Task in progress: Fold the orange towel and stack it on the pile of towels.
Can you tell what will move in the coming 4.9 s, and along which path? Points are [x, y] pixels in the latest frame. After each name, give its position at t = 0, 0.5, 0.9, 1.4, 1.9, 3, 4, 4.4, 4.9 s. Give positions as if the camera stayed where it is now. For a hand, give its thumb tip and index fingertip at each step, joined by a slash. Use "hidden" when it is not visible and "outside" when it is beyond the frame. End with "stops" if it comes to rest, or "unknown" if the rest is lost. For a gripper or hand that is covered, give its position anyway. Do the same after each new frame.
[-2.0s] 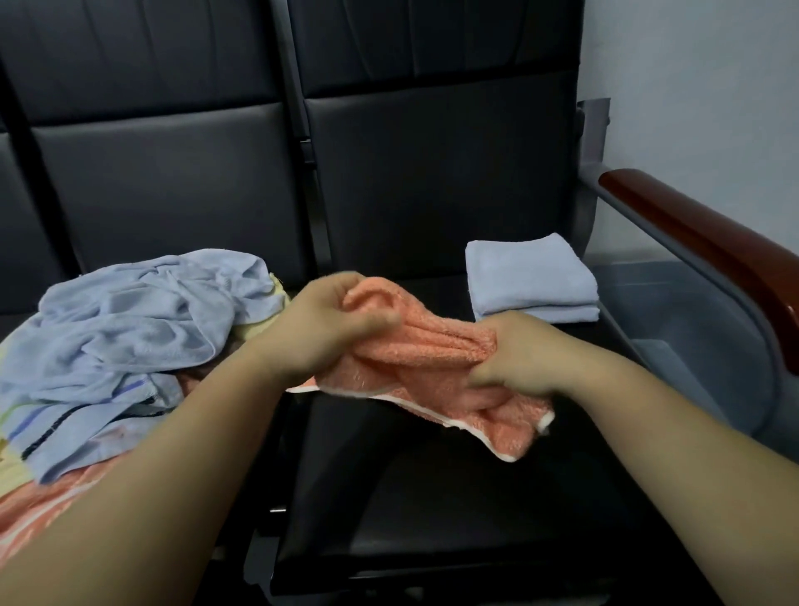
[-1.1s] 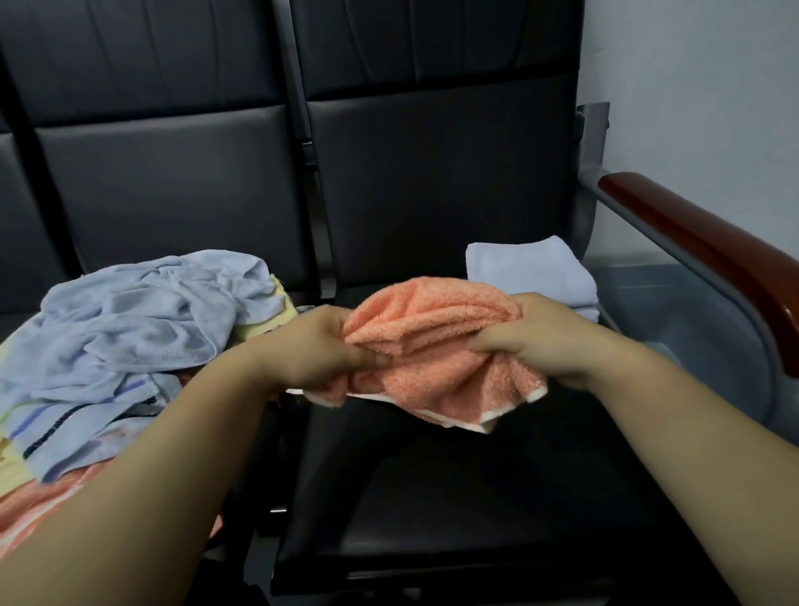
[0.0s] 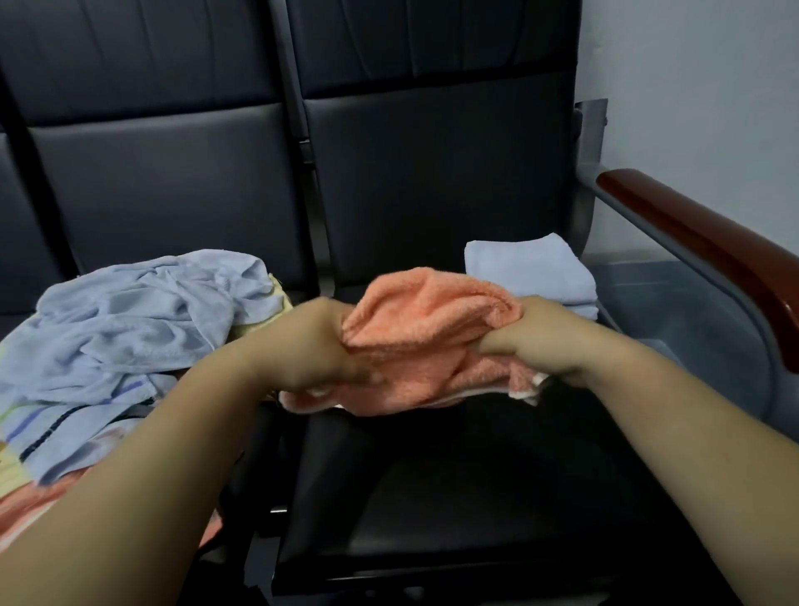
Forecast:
orange towel: [424, 344] [410, 353] [410, 344] [411, 353] [414, 344] [379, 241] [399, 460] [408, 456] [410, 459]
left hand: [373, 379]/[362, 355] [391, 311]/[391, 289] [356, 305]/[348, 311] [350, 377]/[346, 364] [376, 342]/[381, 317] [309, 274]/[293, 266] [344, 411]/[336, 411] [337, 351]/[320, 365] [343, 362]/[336, 352]
right hand: [472, 349]/[475, 344] [458, 378]/[461, 370] [457, 354]/[444, 327] [474, 318]/[463, 320] [472, 332]/[468, 333] [468, 254]/[466, 242] [453, 402]/[471, 418] [483, 371]/[506, 380] [482, 375]/[497, 363]

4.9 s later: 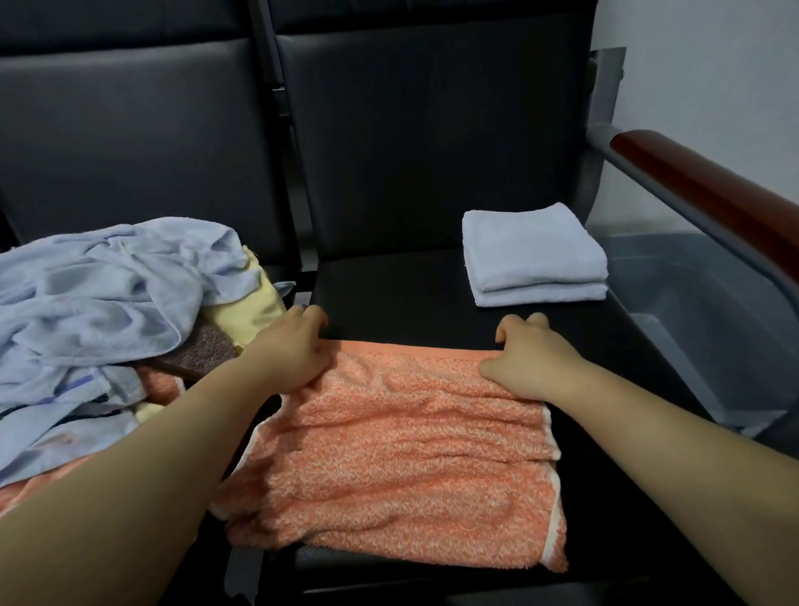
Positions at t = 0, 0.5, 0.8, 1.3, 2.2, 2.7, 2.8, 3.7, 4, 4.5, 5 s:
orange towel: [406, 452] [390, 414] [349, 257] [376, 344] [394, 405] [440, 407] [440, 406] [435, 403] [436, 401] [438, 408] [438, 373]
left hand: [330, 347]/[322, 335] [281, 310]/[271, 317] [173, 179]/[183, 183] [237, 422]/[222, 422] [281, 405]/[281, 420] [313, 370]/[309, 384] [319, 357]/[317, 370] [296, 330]/[296, 331] [304, 340]/[293, 325] [330, 440]/[321, 427] [304, 332]/[308, 328]
right hand: [484, 361]/[500, 347] [491, 319]/[505, 332] [496, 157]/[494, 171] [498, 390]/[512, 387] [485, 364]/[487, 360] [540, 357]/[549, 371] [538, 358]/[545, 371] [530, 364]/[530, 353] [531, 364]/[534, 354] [538, 390]/[548, 381] [553, 304]/[548, 314]

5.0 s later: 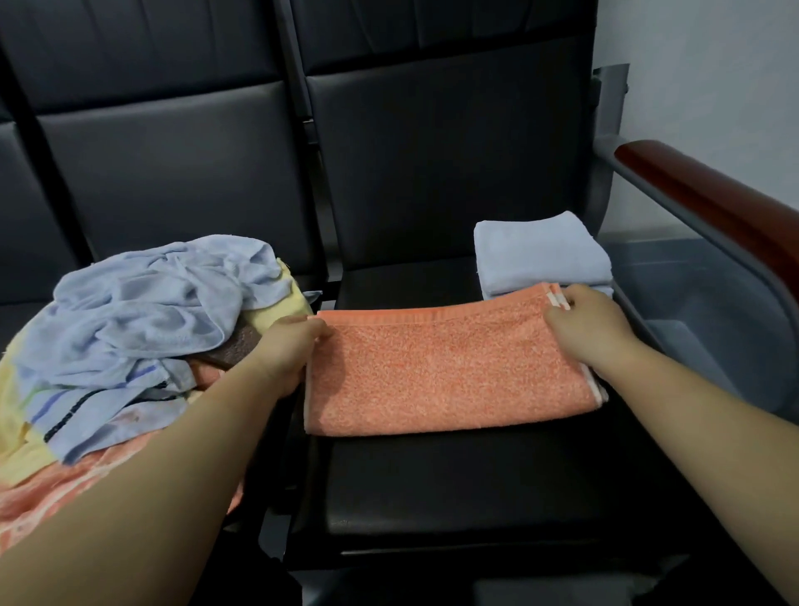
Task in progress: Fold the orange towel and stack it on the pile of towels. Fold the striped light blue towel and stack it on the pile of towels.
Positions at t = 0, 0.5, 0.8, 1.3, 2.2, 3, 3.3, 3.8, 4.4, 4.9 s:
orange towel: [447, 369] [448, 372] [453, 368] [447, 382] [443, 350] [431, 394] [433, 398] [440, 355] [526, 248] [533, 242]
left hand: [327, 331]/[331, 328] [338, 336]/[314, 325] [389, 339]/[368, 329] [420, 379]/[416, 361] [424, 374]/[421, 381] [355, 349]/[349, 348] [372, 344]/[345, 360] [403, 341]/[398, 339] [500, 233]/[490, 240] [406, 336]/[397, 337]
right hand: [553, 305]/[549, 314] [540, 315]/[553, 306] [534, 341]/[537, 331] [477, 423]/[482, 441] [492, 438]/[510, 439] [478, 376]/[479, 343] [468, 370]/[493, 372] [491, 357]/[490, 350] [591, 260]/[587, 263] [472, 339]/[477, 338]

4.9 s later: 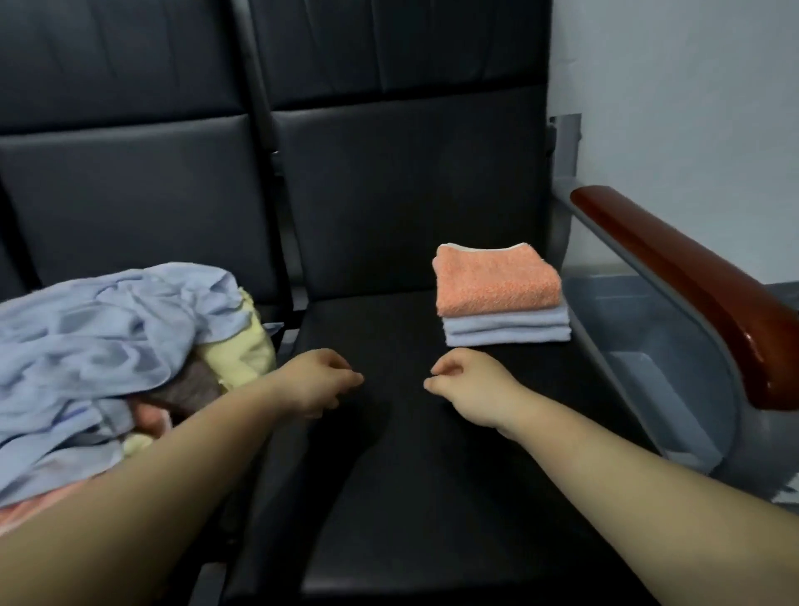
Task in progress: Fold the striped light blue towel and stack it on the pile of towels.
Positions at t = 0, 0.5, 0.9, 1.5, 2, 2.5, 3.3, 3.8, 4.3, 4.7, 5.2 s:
striped light blue towel: [81, 369] [81, 369] [180, 342] [384, 306] [404, 391] [396, 445] [388, 388] [397, 365] [393, 367] [389, 375] [395, 381]
left hand: [360, 376]/[352, 377] [55, 375]/[34, 359] [73, 378]/[34, 337] [313, 359]/[293, 356] [344, 462]/[349, 437] [371, 424]/[373, 410] [361, 497]/[355, 464] [342, 393]/[339, 402] [324, 393]/[317, 397] [332, 372]/[315, 389] [302, 370]/[287, 385]
right hand: [425, 381]/[432, 380] [146, 383]/[166, 392] [137, 333]/[139, 338] [363, 159]/[349, 161] [407, 439]/[403, 421] [393, 447]/[390, 428] [395, 432]/[396, 438] [378, 430]/[369, 420] [345, 434]/[343, 424] [395, 385]/[375, 374] [460, 381]/[443, 394]

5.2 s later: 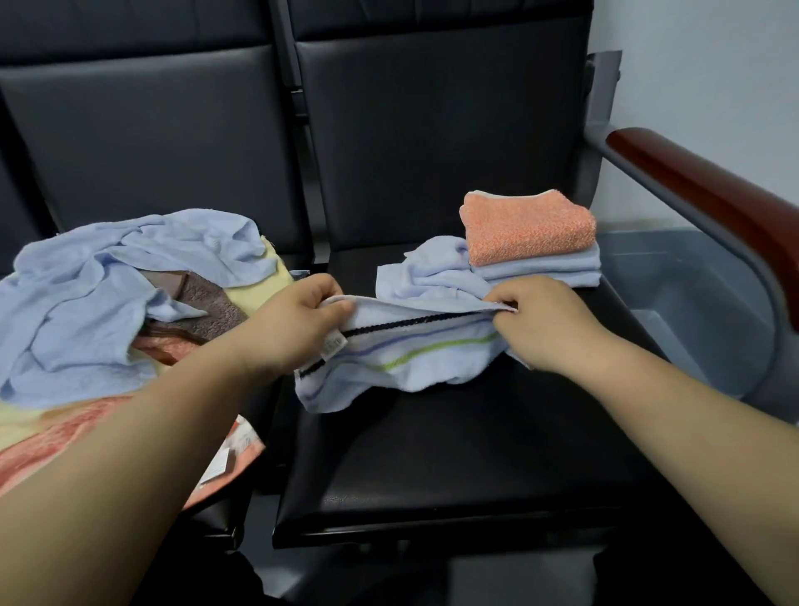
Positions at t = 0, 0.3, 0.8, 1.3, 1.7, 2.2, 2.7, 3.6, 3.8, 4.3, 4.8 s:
striped light blue towel: [418, 331] [422, 332] [427, 325] [426, 314] [429, 321] [430, 328] [424, 338] [422, 328] [421, 330] [411, 326] [385, 287]
left hand: [351, 300]/[338, 314] [394, 355]/[360, 338] [406, 329]/[380, 302] [388, 308]/[393, 304] [408, 348]/[394, 338] [392, 361]/[378, 357] [386, 360]/[372, 345] [400, 338]/[402, 309] [366, 336]/[358, 322] [357, 348]/[357, 308] [305, 257]/[290, 232]
right hand: [505, 314]/[489, 325] [502, 311]/[478, 312] [450, 360]/[449, 336] [448, 355]/[450, 331] [472, 326]/[473, 323] [475, 328]/[473, 327] [471, 320]/[460, 308] [480, 333]/[483, 327] [479, 313]/[472, 309] [480, 312]/[477, 309] [447, 261]/[457, 250]

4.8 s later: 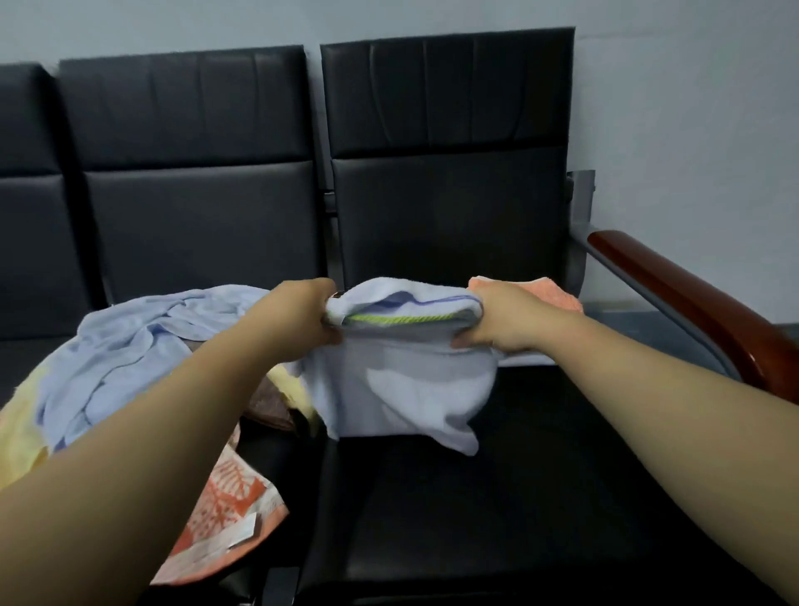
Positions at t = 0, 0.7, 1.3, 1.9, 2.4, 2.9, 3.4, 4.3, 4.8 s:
striped light blue towel: [402, 360] [419, 429] [426, 479] [425, 479] [425, 480] [421, 486] [418, 470] [371, 284] [395, 385]
left hand: [335, 332]/[324, 312] [350, 468]/[349, 439] [389, 466]/[364, 462] [348, 428]/[336, 423] [350, 393]/[335, 409] [350, 407]/[339, 399] [332, 387]/[323, 396] [234, 273]/[232, 282] [286, 395]/[272, 401]
right hand: [455, 339]/[464, 330] [484, 456]/[498, 441] [496, 476]/[505, 460] [504, 421]/[504, 423] [506, 404]/[507, 407] [497, 412]/[506, 408] [518, 400]/[514, 406] [494, 227]/[488, 225] [493, 363]/[493, 375]

